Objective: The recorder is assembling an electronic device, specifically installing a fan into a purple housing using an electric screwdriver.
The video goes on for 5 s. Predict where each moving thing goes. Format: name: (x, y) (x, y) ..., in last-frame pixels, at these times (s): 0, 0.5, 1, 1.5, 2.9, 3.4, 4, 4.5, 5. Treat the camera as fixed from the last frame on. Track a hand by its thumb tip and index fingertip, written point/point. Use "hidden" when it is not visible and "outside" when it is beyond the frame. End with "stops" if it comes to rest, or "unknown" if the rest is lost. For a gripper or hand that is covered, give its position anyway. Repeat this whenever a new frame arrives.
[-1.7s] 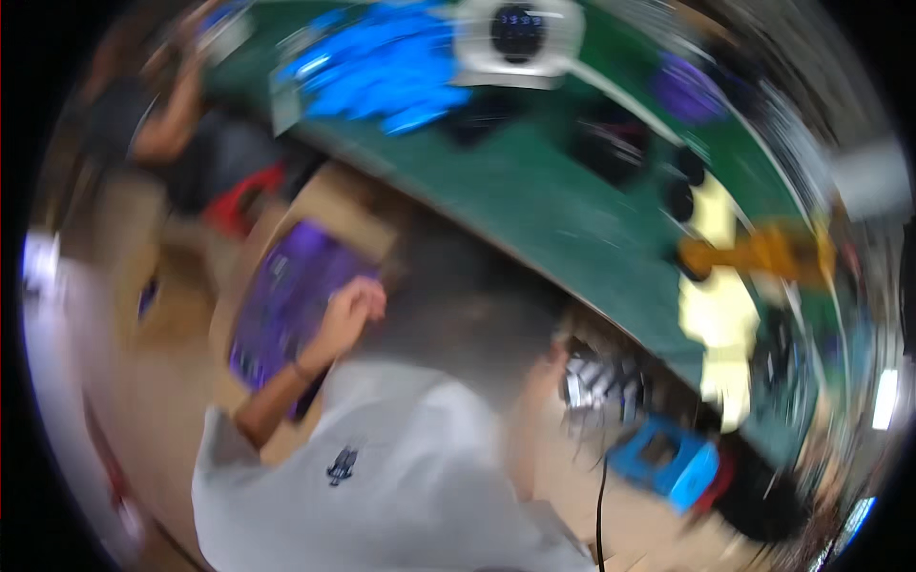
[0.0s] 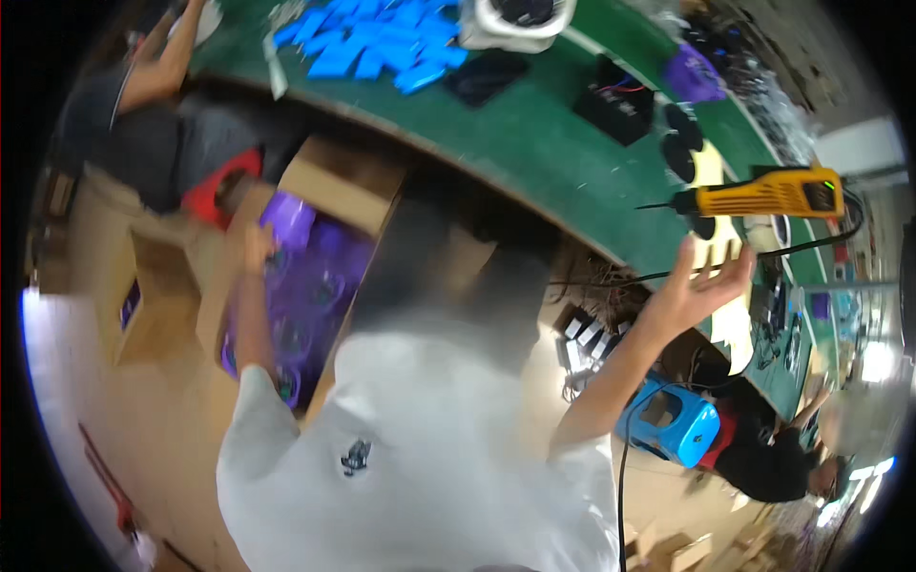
yellow electric screwdriver: (766, 194) (787, 197) (780, 224) (783, 299) (783, 196) (769, 195) (772, 189) (750, 156) (749, 168)
purple fan housing with white blades: (288, 220) (305, 224) (374, 237) (514, 178) (599, 164) (599, 164) (609, 169) (624, 168) (629, 164)
left hand: (274, 231)/(268, 232) (264, 251)/(275, 250) (321, 261)/(336, 258) (442, 191)/(459, 191) (602, 151)/(620, 82) outside (602, 202)/(655, 172) (616, 197)/(665, 165) (625, 194)/(676, 164)
right hand: (692, 238)/(747, 250) (756, 189)/(798, 208) (766, 205)/(802, 205) (783, 282)/(792, 254) (768, 191)/(794, 171) (769, 191)/(790, 176) (800, 196)/(798, 156) (788, 134)/(776, 114) (788, 145)/(773, 125)

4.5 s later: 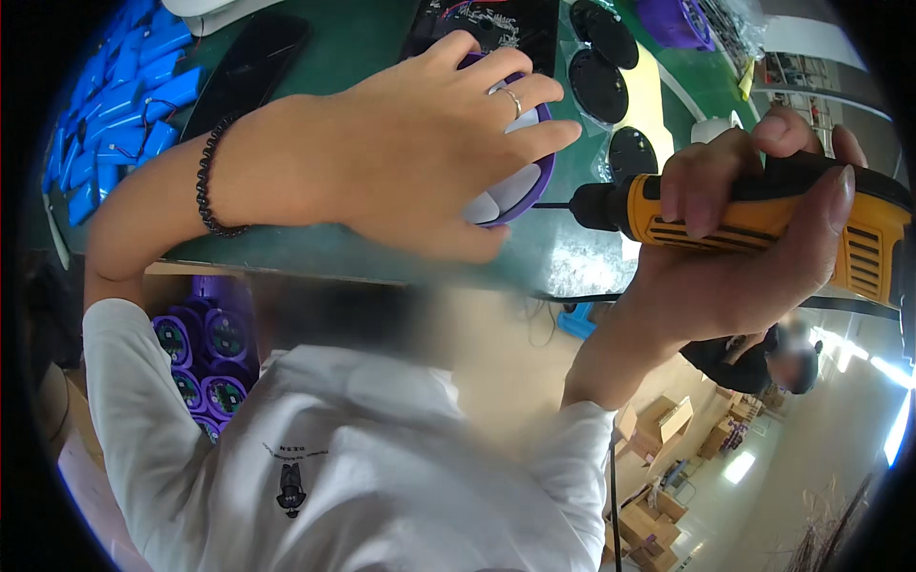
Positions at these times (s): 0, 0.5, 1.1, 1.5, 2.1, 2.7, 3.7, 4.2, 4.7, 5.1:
yellow electric screwdriver: (759, 217) (744, 210) (734, 223) (733, 220) (753, 223) (747, 237) (750, 238) (747, 240) (745, 237) (756, 236)
left hand: (476, 199)/(559, 123) (489, 204)/(579, 126) (538, 237)/(587, 113) (529, 229)/(579, 117) (477, 194)/(564, 117) (475, 189)/(552, 119) (479, 191)/(556, 120) (476, 190)/(557, 120) (489, 199)/(575, 123) (482, 193)/(566, 121)
right hand: (852, 199)/(826, 113) (833, 192)/(804, 112) (843, 213)/(811, 115) (820, 173)/(780, 159) (792, 131)/(792, 140) (824, 182)/(781, 164) (830, 201)/(793, 183) (836, 214)/(787, 176) (830, 211)/(779, 174) (833, 193)/(793, 182)

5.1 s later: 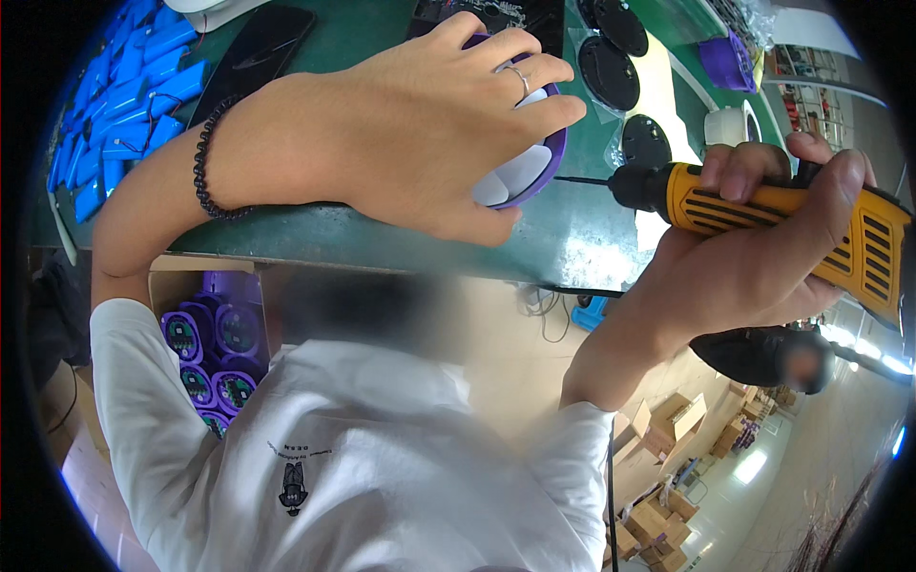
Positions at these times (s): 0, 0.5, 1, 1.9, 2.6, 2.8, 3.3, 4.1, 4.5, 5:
yellow electric screwdriver: (776, 214) (777, 211) (755, 167) (724, 166) (776, 178) (780, 203) (752, 147) (726, 140) (725, 161) (730, 173)
purple fan housing with white blades: (490, 124) (444, 127) (436, 112) (437, 113) (435, 110) (438, 118) (443, 110) (445, 111) (444, 113) (436, 113)
left hand: (490, 178)/(574, 102) (413, 217)/(534, 121) (424, 173)/(531, 109) (467, 186)/(535, 99) (434, 173)/(528, 96) (403, 197)/(531, 146) (413, 179)/(524, 107) (471, 200)/(554, 113) (470, 205)/(559, 118) (466, 201)/(570, 120)
right hand: (851, 166)/(810, 158) (860, 163)/(801, 134) (828, 88)/(768, 77) (811, 49)/(742, 55) (803, 68)/(814, 97) (828, 102)/(819, 115) (796, 14)/(782, 44) (776, 21)/(744, 37) (780, 46)/(760, 61) (812, 105)/(788, 105)

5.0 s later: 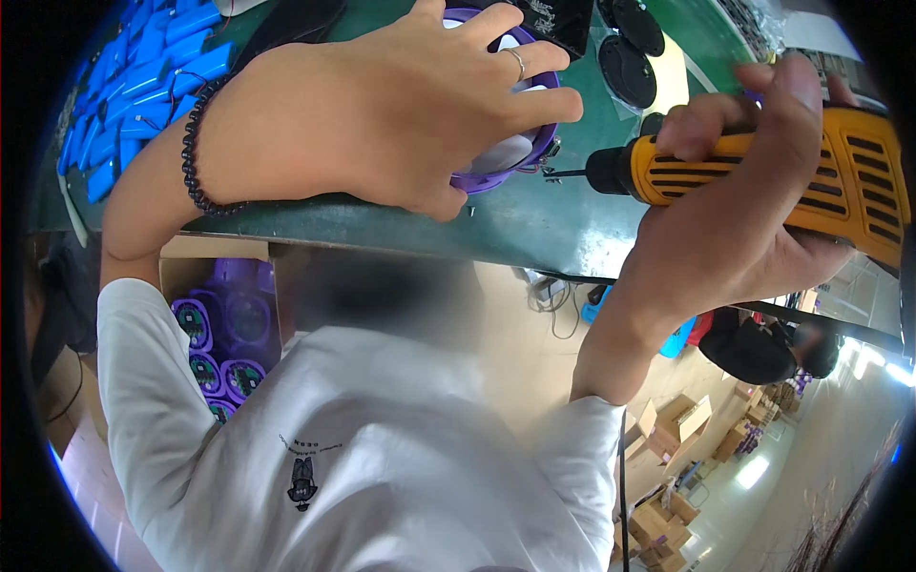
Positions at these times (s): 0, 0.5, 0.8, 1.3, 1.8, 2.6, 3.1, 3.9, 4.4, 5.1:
yellow electric screwdriver: (756, 172) (762, 189) (762, 188) (775, 209) (775, 231) (764, 196) (761, 183) (748, 164) (788, 182) (789, 168)
purple fan housing with white blades: (478, 102) (486, 101) (488, 102) (487, 103) (468, 125) (482, 112) (484, 110) (487, 110) (480, 111) (432, 94)
left hand: (502, 189)/(603, 117) (499, 185)/(604, 113) (509, 183)/(622, 117) (471, 169)/(579, 131) (415, 180)/(554, 105) (431, 157)/(567, 117) (431, 157)/(565, 118) (459, 175)/(582, 124) (439, 167)/(559, 116) (410, 177)/(390, 19)
right hand: (827, 115)/(806, 114) (841, 120)/(797, 116) (851, 96)/(804, 97) (832, 147)/(798, 146) (839, 191)/(822, 180) (815, 121)/(796, 121) (826, 79)/(790, 81) (807, 105)/(830, 150) (806, 117)/(822, 141) (766, 118)/(789, 138)

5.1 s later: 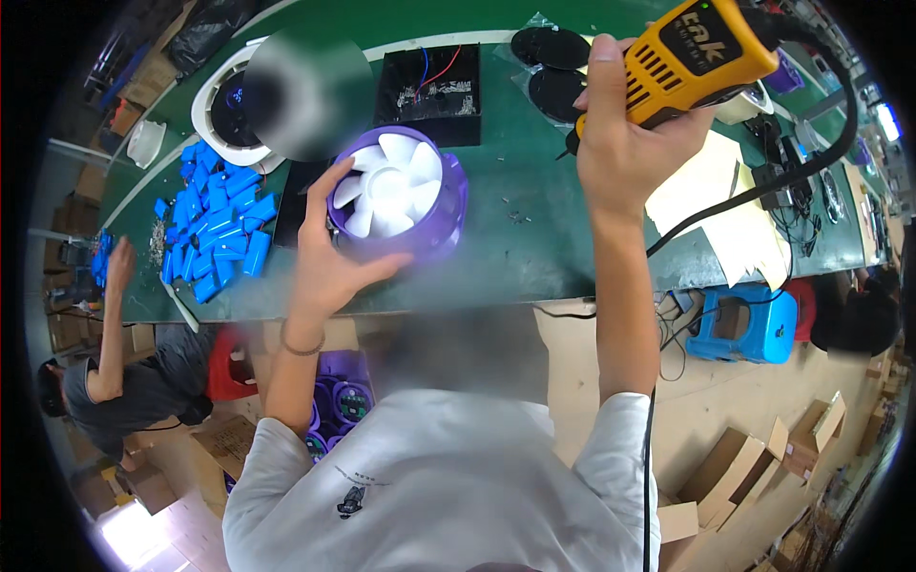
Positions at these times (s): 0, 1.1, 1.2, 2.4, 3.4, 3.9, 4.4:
yellow electric screwdriver: (673, 69) (676, 98) (683, 100) outside (368, 21) (414, 14) (423, 12)
purple fan housing with white blades: (398, 196) (361, 184) (363, 195) (413, 174) (405, 182) stops
left hand: (407, 257)/(349, 159) (342, 229)/(344, 176) (313, 221)/(351, 184) (356, 147)/(371, 139) (365, 153)/(389, 142) stops
right hand: (601, 48)/(653, 42) (610, 62)/(655, 42) (615, 66)/(660, 44) unknown

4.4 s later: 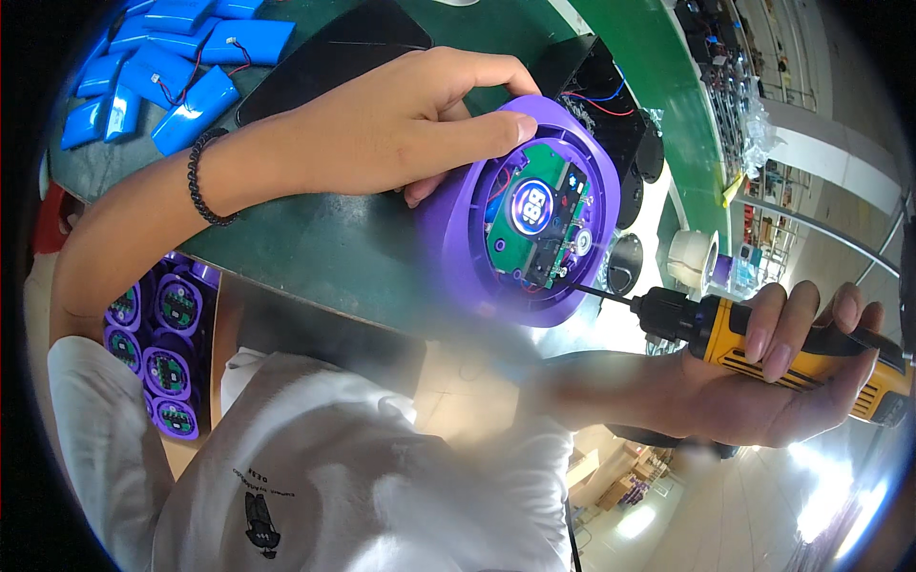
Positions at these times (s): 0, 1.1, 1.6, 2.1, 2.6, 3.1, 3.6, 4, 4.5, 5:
yellow electric screwdriver: (787, 350) (768, 389) (776, 393) (809, 236) (801, 223) (797, 215) (819, 246) (829, 260) (809, 318) (778, 359)
purple fan housing with white blades: (525, 213) (530, 213) (537, 218) (535, 216) (531, 214) (534, 214) (537, 213) (535, 217) (522, 197) (544, 268)
left hand: (526, 136)/(534, 125) (511, 141)/(531, 108) (497, 173)/(560, 105) (513, 198)/(552, 116) (505, 199)/(546, 116) (506, 199)/(548, 115) (498, 198)/(553, 104) (488, 201)/(550, 109) (494, 141)/(566, 100) (490, 324)/(505, 246)
right hand: (869, 371)/(864, 308) (845, 410)/(853, 353) (860, 439)/(869, 362) unknown

